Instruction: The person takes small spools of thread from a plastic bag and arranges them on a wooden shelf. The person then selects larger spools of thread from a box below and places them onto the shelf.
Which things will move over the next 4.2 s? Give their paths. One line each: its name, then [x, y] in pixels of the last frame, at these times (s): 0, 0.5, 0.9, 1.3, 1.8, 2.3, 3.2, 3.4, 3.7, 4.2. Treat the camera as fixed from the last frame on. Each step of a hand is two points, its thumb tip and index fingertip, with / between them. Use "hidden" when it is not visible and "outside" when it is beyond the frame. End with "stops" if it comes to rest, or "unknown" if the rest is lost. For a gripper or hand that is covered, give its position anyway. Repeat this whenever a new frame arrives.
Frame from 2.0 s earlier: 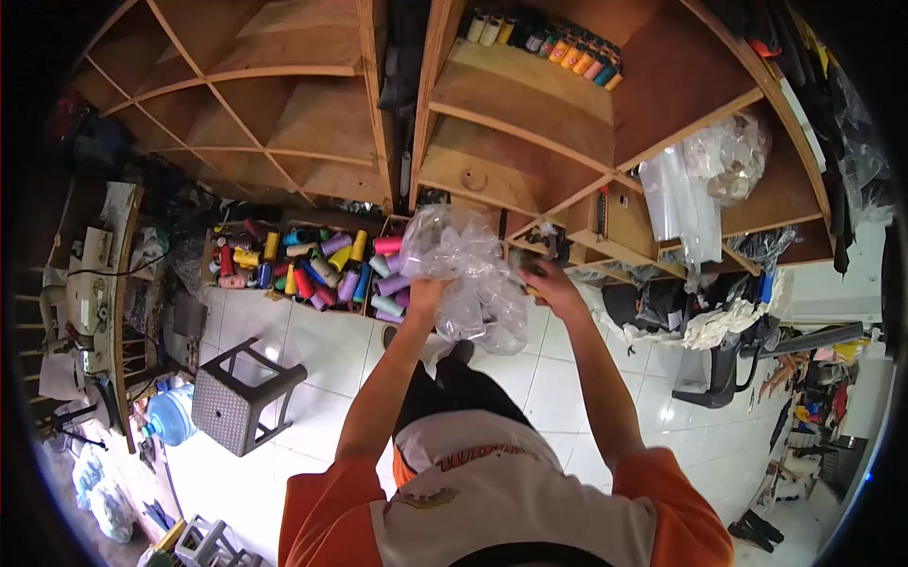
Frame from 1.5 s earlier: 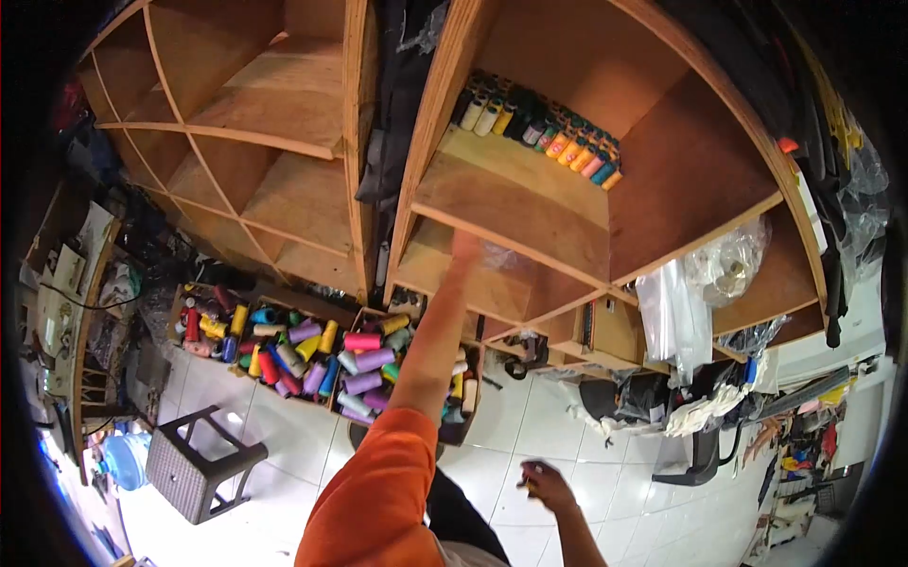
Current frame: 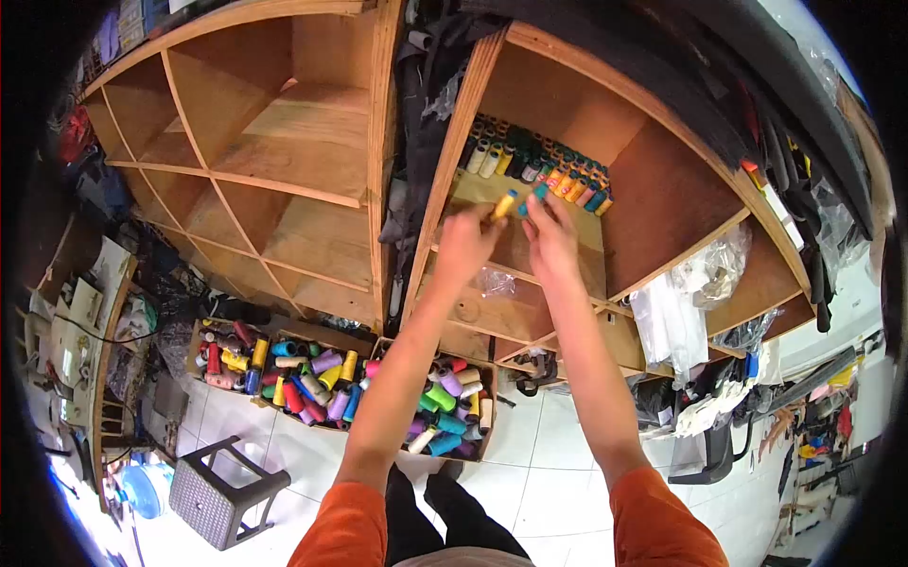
small yellow thread spool: [504, 206] [482, 186] [482, 186] [483, 185] [504, 182] [509, 167] hidden hidden hidden hidden
small teal thread spool: [533, 198] [504, 167] stops
large lavender thread spool: [394, 386] [394, 386] [394, 386] [394, 386] [394, 386] [394, 386] [394, 386] [394, 386] [396, 381] [373, 407]
left hand: [497, 219]/[491, 205] [481, 201]/[473, 196] [481, 200]/[472, 197] [481, 201]/[473, 194] [483, 208]/[473, 183] [479, 206]/[469, 182] [446, 445]/[445, 433] [409, 418]/[405, 408] [406, 385]/[404, 373] [371, 409]/[358, 399]
right hand: [534, 198]/[535, 190] [507, 173]/[517, 164] [503, 175]/[511, 167] [505, 177]/[515, 173] [504, 187]/[506, 188] [513, 176]/[518, 170] [458, 404]/[455, 398] [452, 404]/[456, 396] [447, 384]/[452, 366] [454, 387]/[467, 375]

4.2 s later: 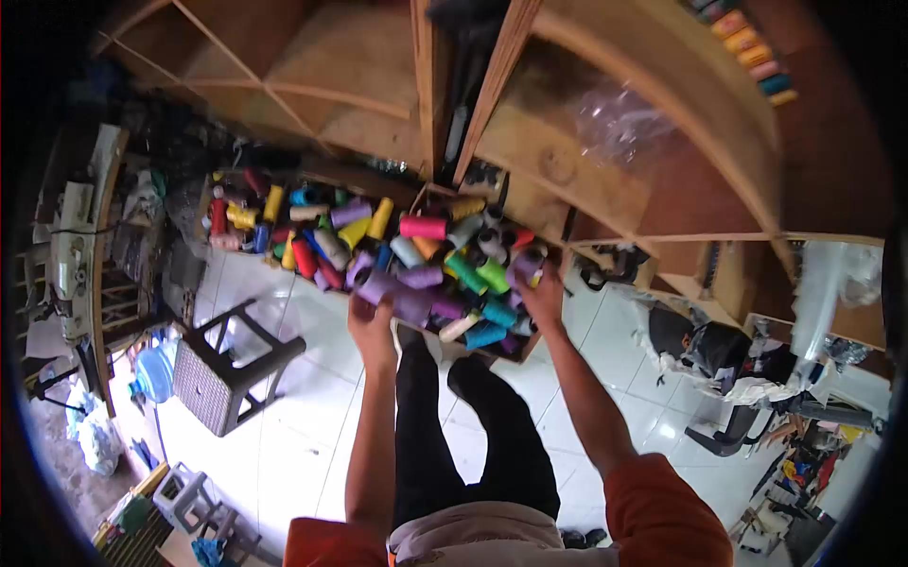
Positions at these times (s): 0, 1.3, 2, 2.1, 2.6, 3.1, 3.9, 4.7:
large lavender thread spool: [526, 265] outside stops
large lavender thread spool: [390, 295] [494, 323] [698, 38] [743, 47] outside outside hidden outside
large lime green thread spool: [492, 274] [492, 274] [492, 274] [492, 274] [492, 274] [492, 274] [488, 267] [725, 291]
large pink thread spool: [421, 227] [421, 227] [421, 227] [421, 227] [421, 227] [421, 227] [431, 226] [518, 366]
left hand: [385, 298]/[371, 278] [479, 320]/[454, 232] [681, 90]/outside [723, 89]/[673, 1] [634, 12]/outside [621, 7]/outside [423, 237]/[427, 214] [533, 393]/[521, 356]
right hand: [516, 273]/[537, 259] outside [754, 136]/[691, 36] [729, 118]/[723, 47] outside outside [496, 280]/[501, 260] [697, 330]/[736, 268]

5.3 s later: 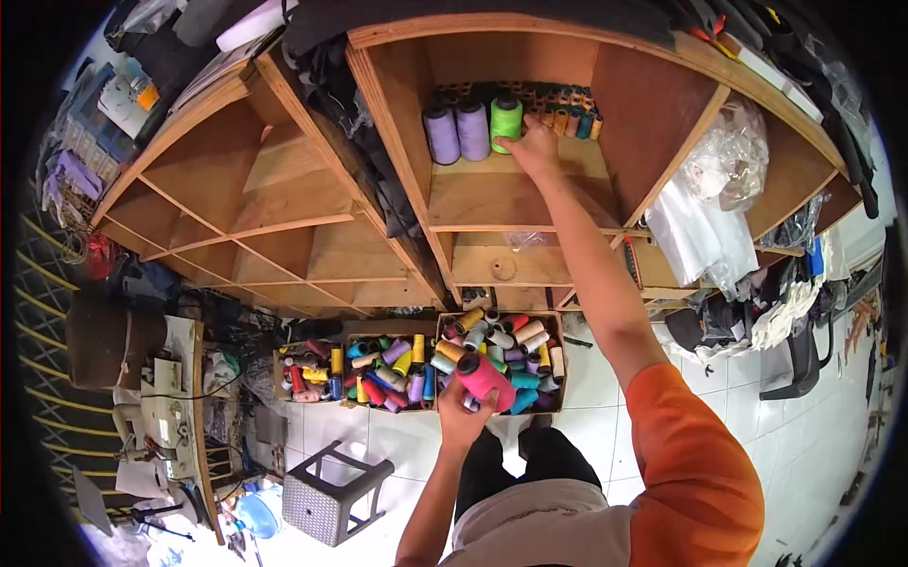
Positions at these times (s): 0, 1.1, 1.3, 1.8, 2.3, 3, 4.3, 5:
large pink thread spool: [485, 383] [502, 287] [543, 242] [536, 128] [533, 122] hidden [535, 123] [535, 123]
large dark purple thread spool: [480, 389] [480, 389] [480, 389] [480, 389] [480, 389] [480, 389] [517, 349] [564, 130]
large lavender thread spool: [458, 377] [458, 377] [458, 377] [458, 377] [458, 377] [461, 373] [463, 385] [476, 379]
left hand: [494, 391]/[483, 375] [516, 304]/[498, 284] [544, 283]/[511, 241] [474, 409]/[465, 388] [443, 402]/[433, 384] [457, 379]/[454, 368] [471, 398]/[459, 380] [491, 396]/[475, 368]
right hand: [496, 139]/[519, 121] [513, 326]/[510, 283] [535, 282]/[542, 246] [526, 144]/[538, 122] [521, 139]/[543, 115] [519, 394]/[520, 385] [527, 352]/[530, 329] [555, 117]/[570, 95]

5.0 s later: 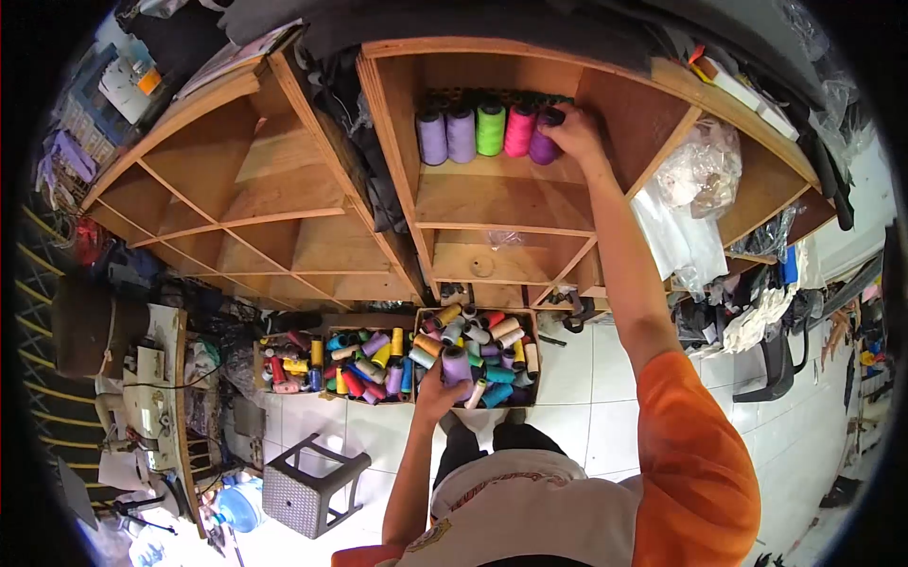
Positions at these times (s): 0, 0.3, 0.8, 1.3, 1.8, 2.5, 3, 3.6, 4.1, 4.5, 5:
large lavender thread spool: [455, 367] [436, 382] [457, 378] [525, 299] [573, 150] [572, 138] stops
large teal thread spool: [499, 376] [499, 376] [499, 376] [499, 376] [499, 376] [499, 376] [499, 376] [499, 376] [496, 372] [516, 373] [546, 338]
green thread spool with yellow core: [464, 356] [464, 356] [464, 356] [464, 356] [464, 356] [464, 356] [464, 356] [464, 356] [469, 357] [471, 351] [459, 387]
left hand: [469, 383]/[455, 357] [447, 393]/[436, 372] [470, 391]/[456, 368] [533, 327]/[507, 275] [507, 350]/[467, 300] [466, 389]/[429, 349] [449, 410]/[441, 392] [476, 388]/[460, 373] [465, 363]/[463, 345] [465, 356]/[466, 343] [470, 370]/[467, 365]
right hand: [539, 126]/[555, 105] [542, 122]/[556, 106] [553, 139]/[567, 126] [536, 311]/[538, 274] [571, 141]/[577, 133] [579, 125]/[578, 119] [565, 180]/[552, 163] [515, 388]/[515, 383] [507, 379]/[504, 363] [520, 382]/[526, 368] [556, 362]/[568, 336]

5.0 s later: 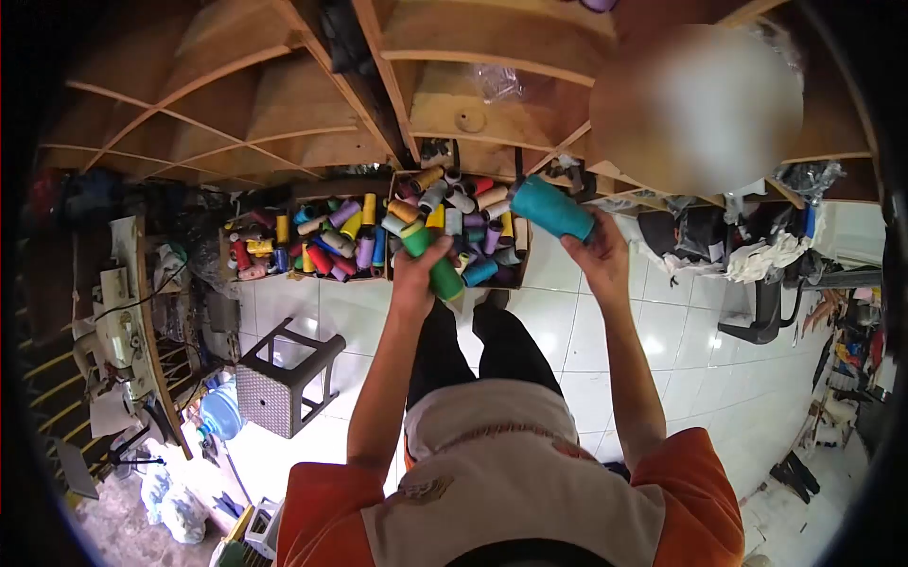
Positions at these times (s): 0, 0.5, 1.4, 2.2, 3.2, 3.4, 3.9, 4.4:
large teal thread spool: [552, 210] [773, 241] [746, 297] [615, 367] [517, 50] outside outside outside
green thread spool with yellow core: [433, 264] [443, 232] [435, 399] [382, 144] [393, 291] [360, 289] [325, 302] [313, 294]
left hand: [446, 243]/[443, 236] [522, 238]/[496, 161] [578, 479]/[582, 369] [559, 275]/[497, 82] [394, 273]/[388, 186] [356, 258]/[350, 225] [305, 272]/[311, 246] [249, 266]/[299, 226]
right hand: [563, 243]/[581, 212] [843, 333]/[767, 212] [711, 344]/[814, 242] [780, 344]/[670, 207] [590, 72]/[566, 59] outside outside [384, 30]/[399, 7]

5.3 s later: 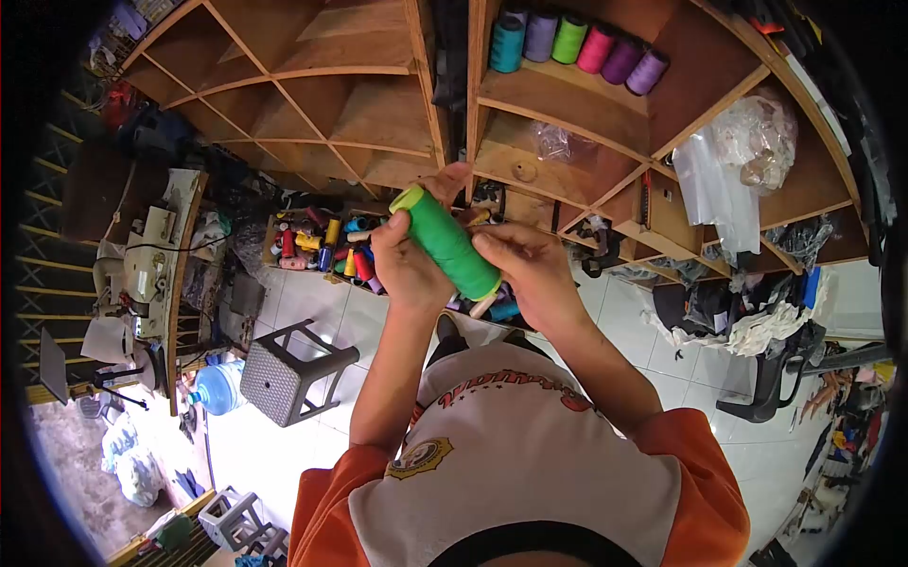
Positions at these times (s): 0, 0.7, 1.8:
green thread spool with yellow core: [445, 244] [431, 255] [425, 257]
left hand: [390, 211]/[440, 196] [372, 215]/[427, 208] [372, 210]/[425, 206]
right hand: [485, 234]/[472, 230] [507, 232]/[501, 227] [468, 280]/[470, 256]

